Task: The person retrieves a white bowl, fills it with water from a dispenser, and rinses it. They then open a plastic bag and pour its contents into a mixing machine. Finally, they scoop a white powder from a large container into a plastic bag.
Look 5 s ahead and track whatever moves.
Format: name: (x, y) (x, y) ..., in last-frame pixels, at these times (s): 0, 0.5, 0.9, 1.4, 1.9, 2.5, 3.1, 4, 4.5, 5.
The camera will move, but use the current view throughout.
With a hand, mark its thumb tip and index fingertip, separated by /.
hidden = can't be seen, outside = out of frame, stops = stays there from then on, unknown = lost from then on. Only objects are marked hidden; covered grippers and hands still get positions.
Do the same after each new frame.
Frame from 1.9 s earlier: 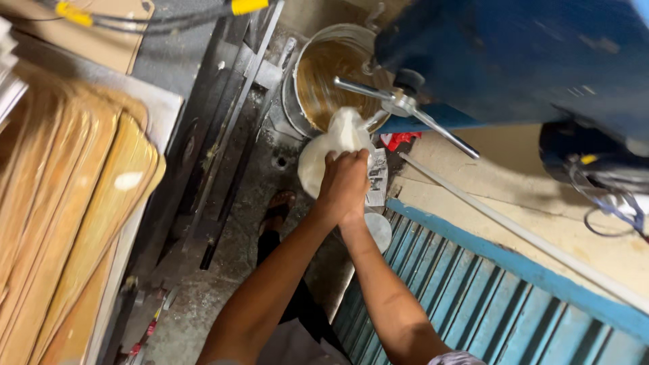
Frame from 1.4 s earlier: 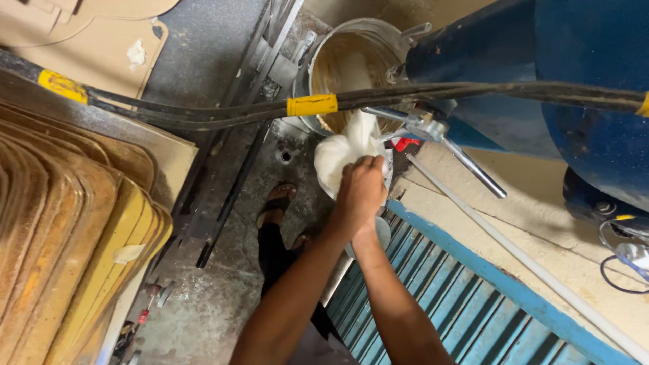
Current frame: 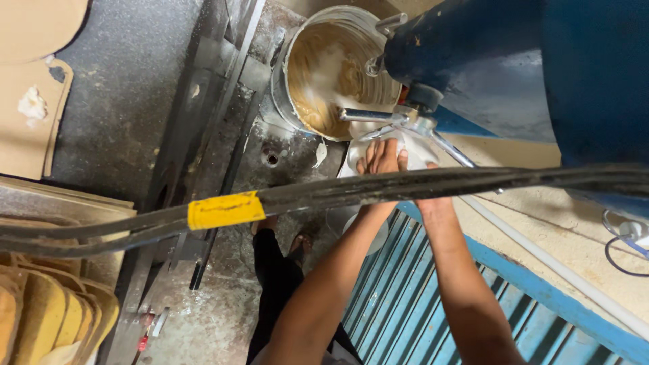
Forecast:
clear plastic bag: (390, 147) (404, 125) (399, 130) (384, 130) (370, 134) (366, 137) (357, 141) (354, 151) (343, 162) (361, 179)
left hand: (406, 155)/(395, 139) (408, 141)/(394, 130) (389, 126)/(370, 123) (377, 146)/(363, 141) (343, 165)/(338, 161) (356, 163)/(346, 154) (325, 155)/(329, 154) (327, 133)/(327, 124) (326, 164)/(325, 156) (360, 206)/(363, 202)
right hand: (432, 160)/(422, 160) (449, 121)/(444, 118) (428, 128)/(439, 109) (426, 128)/(429, 106) (422, 127)/(407, 126) (387, 148)/(395, 138) (394, 175)/(397, 168) (379, 259)/(380, 252) (400, 320)/(403, 310) (392, 314)/(394, 300)

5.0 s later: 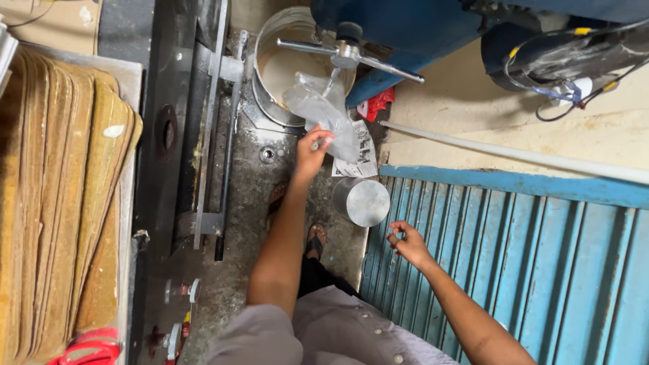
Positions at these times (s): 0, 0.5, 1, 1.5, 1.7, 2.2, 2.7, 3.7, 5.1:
clear plastic bag: (322, 117) (320, 136) (296, 138) (259, 225) (260, 279) (257, 242) (258, 199) (232, 273) (266, 232)
left hand: (329, 140)/(330, 136) (314, 185)/(316, 184) (292, 199)/(292, 195) outside outside outside outside outside outside
right hand: (389, 235)/(390, 226) (383, 230)/(383, 223) (395, 244)/(393, 236) (342, 264)/(335, 265) (317, 284)/(302, 287) (299, 347)/(293, 340) outside (318, 308)/(303, 318) outside/(312, 357)

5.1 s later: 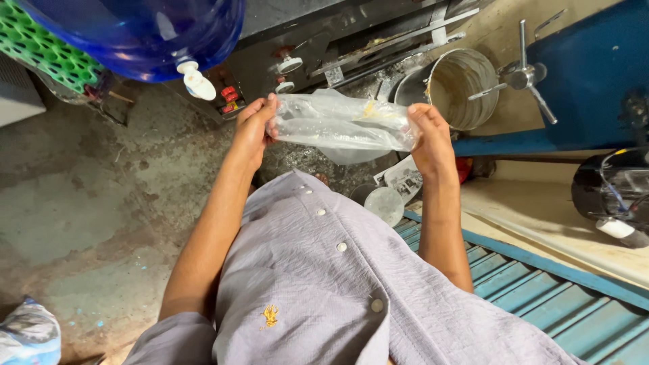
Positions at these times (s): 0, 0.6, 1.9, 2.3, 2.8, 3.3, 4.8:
clear plastic bag: (343, 124) (366, 130) (329, 143) stops
left hand: (273, 96)/(279, 110) (328, 103)/(328, 100) (273, 193)/(247, 175) (221, 185)/(196, 172) (24, 266)/(1, 270) (55, 342)/(51, 354) outside
right hand: (414, 111)/(412, 108) (418, 128)/(418, 117) (347, 174)/(339, 158) (281, 172)/(274, 162) (42, 239)/(44, 227) outside outside

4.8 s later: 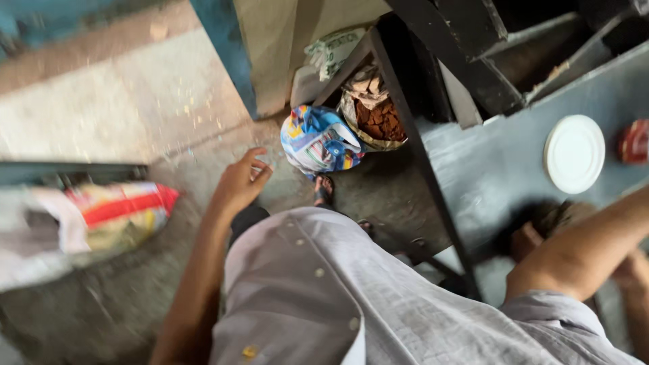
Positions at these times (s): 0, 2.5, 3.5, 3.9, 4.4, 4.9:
white plastic jar with red label: hidden (214, 201) (276, 257) (92, 331) outside outside
left hand: (273, 169)/(266, 150) (140, 227)/(176, 158) (291, 275)/(286, 277) outside/(39, 355) outside outside

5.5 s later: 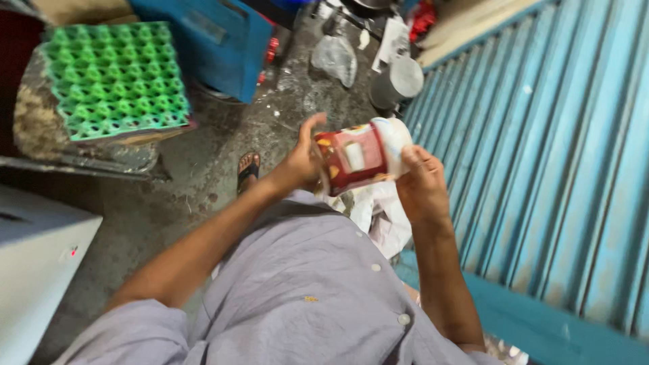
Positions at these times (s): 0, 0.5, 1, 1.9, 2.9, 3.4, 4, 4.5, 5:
white plastic jar with red label: (362, 155) (312, 68) (362, 34) (411, 6) (423, 7) outside outside outside outside
left hand: (337, 150)/(339, 134) (287, 47)/(312, 68) (343, 7)/(350, 39) outside outside outside outside outside outside
right hand: (406, 151)/(392, 146) (360, 50)/(352, 59) (407, 22)/(391, 28) (423, 67)/(383, 26) (424, 99)/(392, 9) (431, 52)/outside (468, 41)/outside outside outside

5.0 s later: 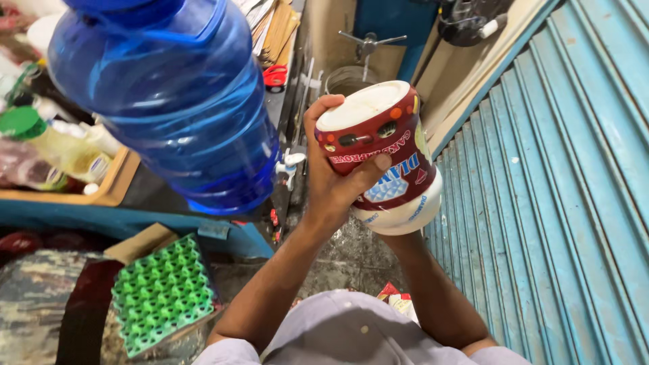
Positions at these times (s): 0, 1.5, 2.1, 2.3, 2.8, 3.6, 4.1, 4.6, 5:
white plastic jar with red label: (379, 157) (363, 141) (356, 140) (365, 145) (350, 104) (322, 121) (335, 93) (321, 105) (353, 130)
lump of white paste: hidden (411, 112) (396, 87) hidden hidden hidden hidden hidden hidden
left hand: (384, 162)/(340, 100) (341, 124)/(362, 128) (336, 135)/(340, 137) (344, 141)/(350, 144) (329, 100)/(337, 96) (301, 123)/(307, 115) (319, 90)/(315, 91) (303, 101)/(305, 98) (331, 125)/(339, 123)
right hand: (389, 148)/(370, 125) (429, 97)/(419, 94) (398, 75)/(391, 77) (387, 71)/(381, 72) (392, 67)/(381, 73) (356, 123)/(340, 124) (341, 103)/(330, 101) (350, 98)/(346, 98) (385, 74)/(380, 70)

